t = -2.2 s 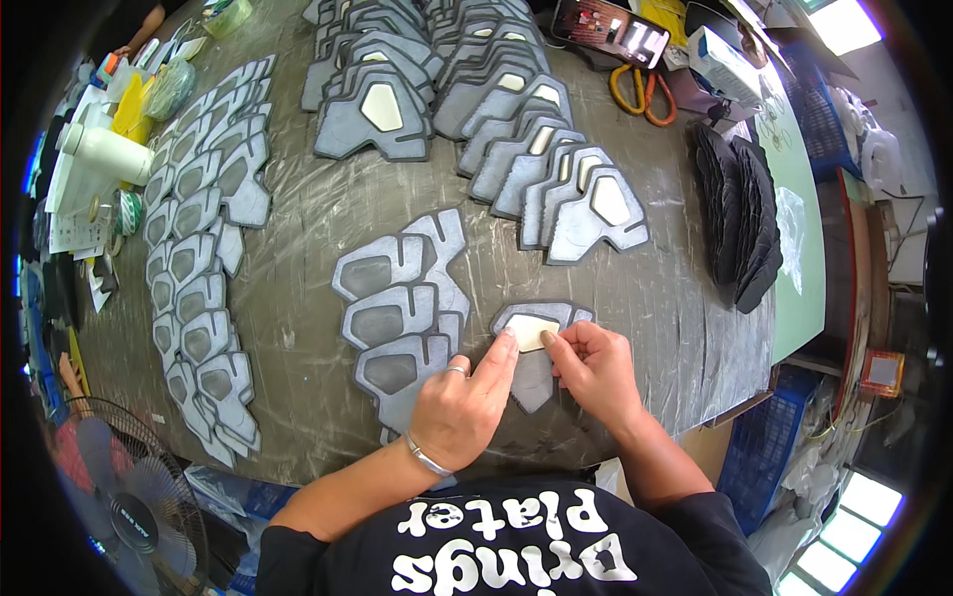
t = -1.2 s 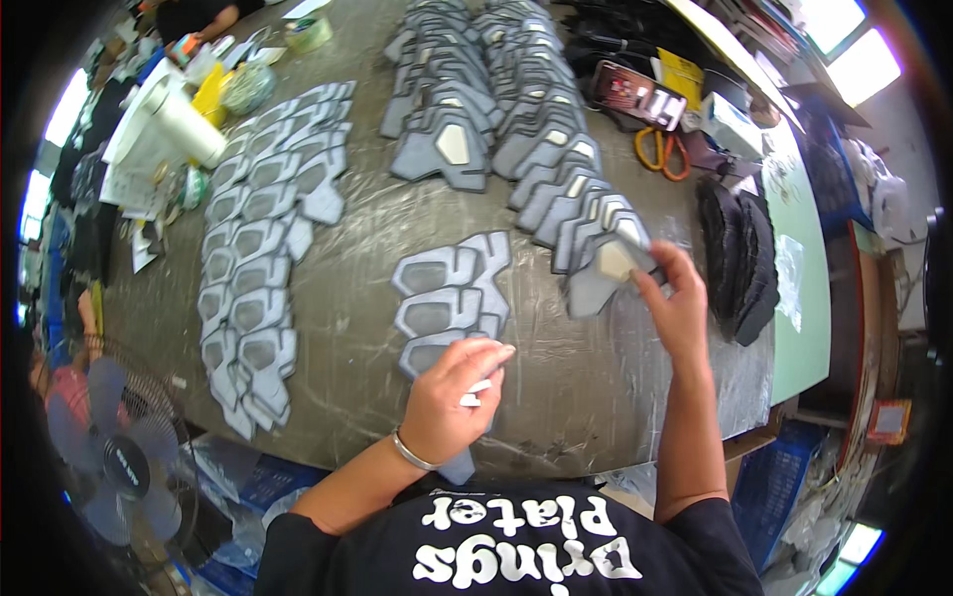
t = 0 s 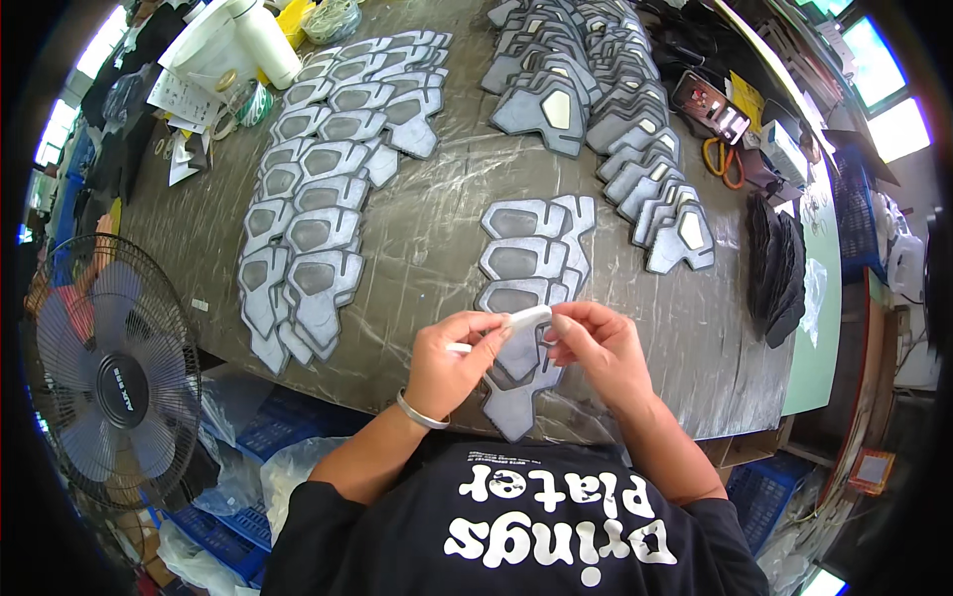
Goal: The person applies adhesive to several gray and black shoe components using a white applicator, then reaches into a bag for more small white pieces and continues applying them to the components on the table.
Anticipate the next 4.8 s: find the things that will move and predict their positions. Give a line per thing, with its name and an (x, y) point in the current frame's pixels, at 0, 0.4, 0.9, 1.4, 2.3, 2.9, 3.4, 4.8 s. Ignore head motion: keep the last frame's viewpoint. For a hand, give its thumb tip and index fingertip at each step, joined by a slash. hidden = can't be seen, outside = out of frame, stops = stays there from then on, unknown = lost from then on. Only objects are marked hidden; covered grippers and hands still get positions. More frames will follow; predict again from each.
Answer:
gray shoe panel with black edging: (515, 305) (515, 305) (515, 305) (515, 305) (515, 305) (510, 330) (515, 370) (676, 250)
white pentagonal foam pad: (529, 317) (541, 316) (519, 311) (517, 310) (516, 312) (508, 318) hidden (692, 243)
left hand: (502, 334)/(507, 322) (483, 331)/(491, 315) (484, 337)/(485, 318) (477, 342)/(496, 318) (476, 341)/(499, 319) (470, 310)/(487, 276) (492, 343)/(498, 322) (458, 291)/(470, 285)
right hand: (551, 324)/(543, 324) (559, 318)/(559, 332) (535, 311)/(542, 323) (536, 311)/(544, 323) (536, 315)/(547, 326) (526, 325)/(530, 301) (550, 382)/(548, 369) (567, 291)/(568, 267)

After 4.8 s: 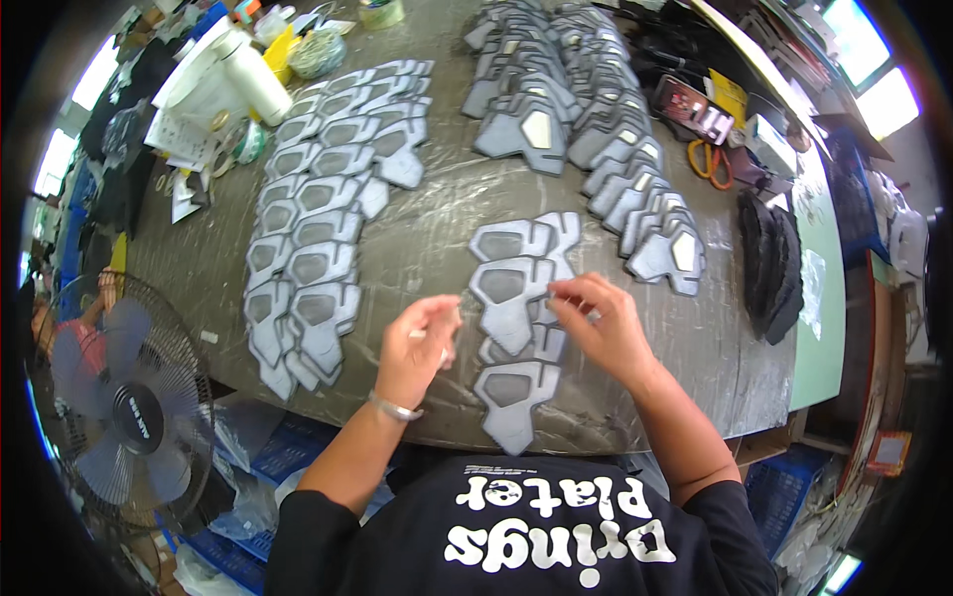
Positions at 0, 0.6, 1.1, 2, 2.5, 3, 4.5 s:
gray shoe panel with black edging: (509, 292) (509, 292) (509, 292) (509, 292) (509, 292) (499, 302) (549, 377)
white pentagonal foam pad: hidden (510, 305) (523, 289) (505, 287) (506, 289) (501, 288) hidden
left hand: (454, 316)/(466, 308) (475, 299)/(503, 304) (489, 316)/(486, 298) (480, 329)/(490, 304) (479, 328)/(490, 306) (479, 309)/(477, 270) (492, 344)/(483, 343)
right hand: (560, 309)/(559, 286) (519, 313)/(520, 302) (539, 292)/(545, 303) (528, 288)/(538, 300) (528, 292)/(543, 301) (514, 295)/(515, 265) (594, 398)/(580, 388)

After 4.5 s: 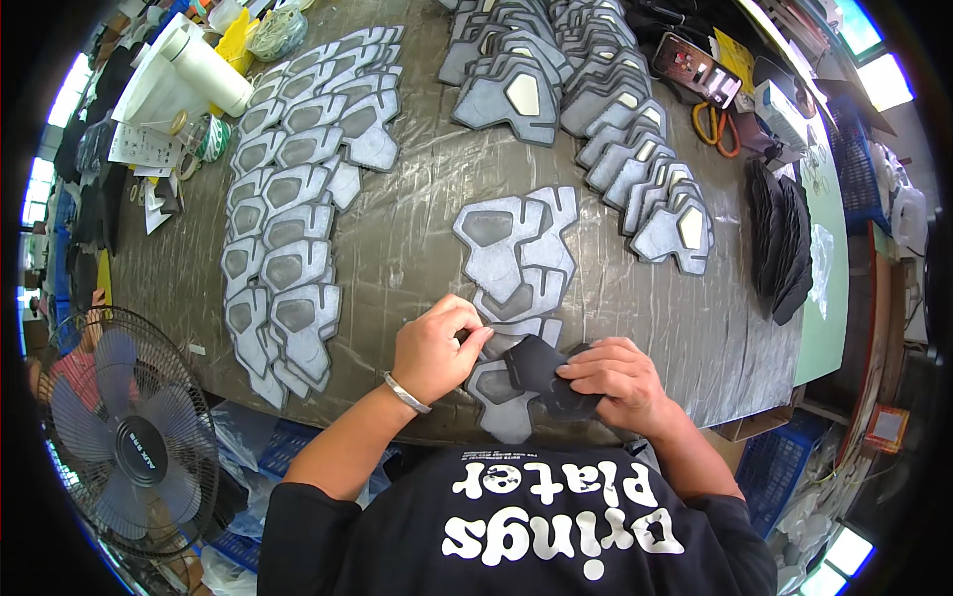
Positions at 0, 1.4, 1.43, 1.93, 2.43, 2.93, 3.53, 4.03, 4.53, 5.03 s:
gray shoe panel with black edging: (548, 372) (672, 251) stops
gray shoe panel with black edging: (497, 238) (497, 238) (497, 238) (497, 238) (497, 238) (497, 238) (497, 238) (485, 247) (486, 282) (527, 275)
gray shoe panel with black edging: (551, 219) (551, 219) (551, 219) (551, 219) (551, 219) (551, 219) (551, 219) (546, 224) (542, 229) (514, 226)
white pentagonal foam pad: hidden (489, 359) (490, 352) (515, 262) (477, 221) (472, 220) (480, 220) (471, 220) (483, 233) (494, 245)
left hand: (485, 334)/(476, 334) (514, 360)/(474, 246) (519, 372)/(476, 248) (479, 273)/(473, 253) (482, 290)/(480, 258) (482, 293)/(480, 263) (479, 293)/(480, 266) (472, 275)/(458, 226) (519, 240)/(532, 237) (492, 243)/(483, 215)
right hand: (597, 388)/(582, 382) (503, 337)/(494, 336) (506, 333)/(498, 332) (539, 265)/(545, 274) (517, 225)/(527, 241) (517, 225)/(527, 243) (516, 237)/(534, 248) (502, 238)/(501, 201) (521, 302)/(508, 288) (548, 294)/(550, 278)

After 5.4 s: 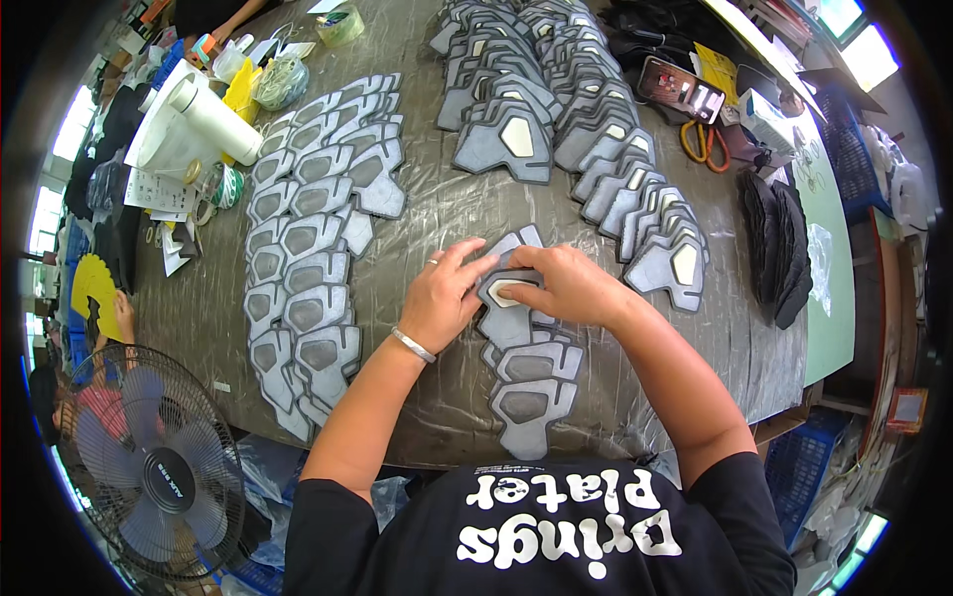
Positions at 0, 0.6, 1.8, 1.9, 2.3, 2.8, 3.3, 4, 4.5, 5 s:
gray shoe panel with black edging: (509, 310) (524, 307) (673, 281) stops
gray shoe panel with black edging: (524, 323) (524, 323) (518, 359) (516, 365) (520, 355) (509, 317) (516, 294) stops
gray shoe panel with black edging: (538, 364) (538, 364) (538, 364) (538, 364) (565, 360) (562, 322) (532, 333) (544, 321) stops
gray shoe panel with black edging: (530, 411) (530, 411) (530, 411) (530, 411) (530, 411) (560, 373) (535, 385) (537, 404) stops
white pentagonal foam pad: (508, 292) (522, 294) (692, 273) stops
left hand: (480, 281)/(490, 253) (484, 368)/(492, 355) (497, 359)/(491, 329) (495, 357)/(490, 332) (498, 346)/(501, 320) (487, 300)/(487, 284) (486, 306)/(482, 274) (407, 522)/(418, 527) (367, 543)/(348, 548) (386, 529)/(357, 536)
right hand: (508, 292)/(513, 270) (532, 300)/(532, 281) (690, 273)/(691, 256) (681, 281)/(700, 260) (589, 380)/(598, 343) (594, 304)/(585, 297) (561, 316)/(554, 311) (538, 324)/(530, 311) (491, 362)/(484, 360) (505, 384)/(502, 379)

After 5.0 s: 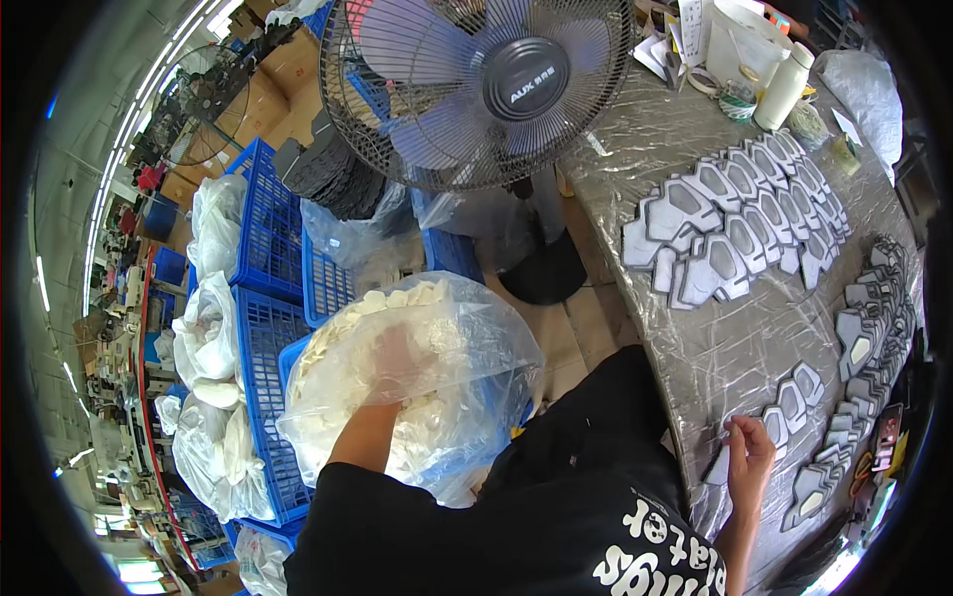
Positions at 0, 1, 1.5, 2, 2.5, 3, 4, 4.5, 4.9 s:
white pentagonal foam pad: hidden hidden hidden hidden hidden hidden hidden (775, 491) (779, 468)
bunch of white foam pads: hidden hidden hidden hidden hidden (590, 389) (775, 455) (736, 486) (735, 432)
left hand: (432, 355)/(405, 324) (431, 352)/(429, 328) (438, 361)/(421, 326) (410, 353)/(401, 326) (378, 353)/(376, 343) (589, 402)/(594, 362) (773, 463)/(790, 441) (727, 493)/(746, 503) (725, 450)/(755, 439)
right hand: (736, 427)/(733, 422) (730, 430)/(728, 427) (726, 434)/(724, 429) (730, 435)/(726, 429) (728, 435)/(724, 429) (697, 458)/(701, 437) (773, 511)/(764, 507) (744, 501)/(730, 494) (761, 486)/(752, 481)

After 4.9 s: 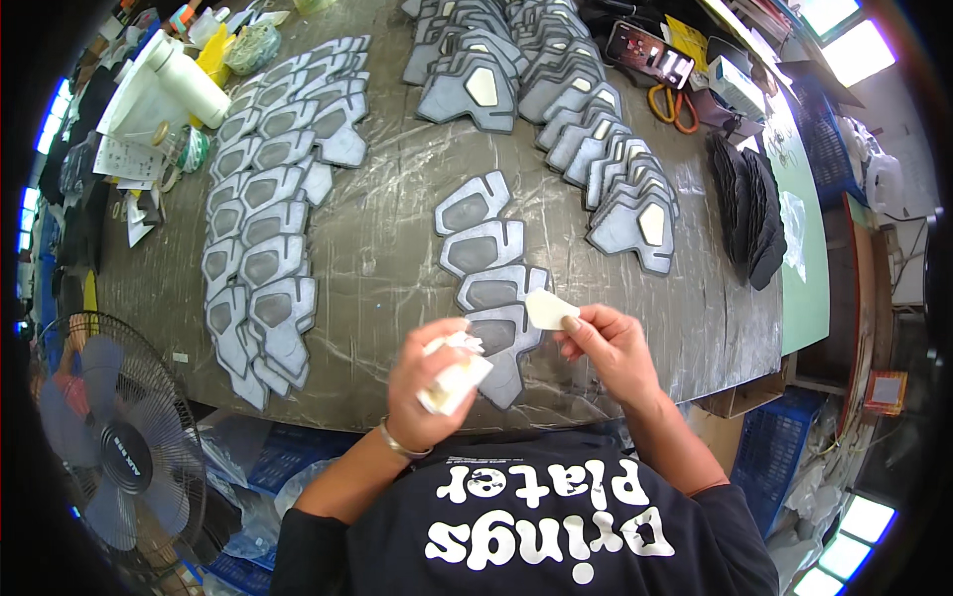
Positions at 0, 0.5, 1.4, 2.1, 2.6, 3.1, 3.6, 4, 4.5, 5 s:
gray shoe panel with black edging: (500, 288) (500, 288) (500, 288) (500, 288) (500, 288) (500, 288) (500, 288) (500, 288) (500, 288) (500, 340)
gray shoe panel with black edging: (499, 340) (499, 340) (499, 340) (499, 340) (499, 340) (499, 340) (498, 354) (484, 359) (583, 298) (635, 236)
white pentagonal foam pad: (549, 310) (497, 340) (485, 331) (486, 330) (504, 329) (504, 329) (493, 337) (484, 340) (587, 285) (640, 221)
bunch of white foam pads: (454, 374) (454, 400) (465, 404) (463, 405) (428, 397) (444, 387) (439, 331) (446, 339) (439, 345) (447, 370)
left hand: (478, 380)/(473, 356) (469, 413)/(476, 383) (473, 422)/(487, 387) (472, 423)/(485, 387) (449, 410)/(453, 386) (459, 401)/(464, 373) (438, 351)/(462, 328) (429, 351)/(446, 335) (425, 358)/(445, 337) (443, 379)/(464, 351)
right hand: (572, 319)/(560, 323) (526, 339)/(526, 351) (519, 340)/(529, 353) (518, 342)/(529, 354) (495, 348)/(516, 304) (503, 348)/(528, 317) (517, 345)/(536, 305) (509, 343)/(528, 332) (617, 296)/(618, 286) (533, 339)/(536, 305)

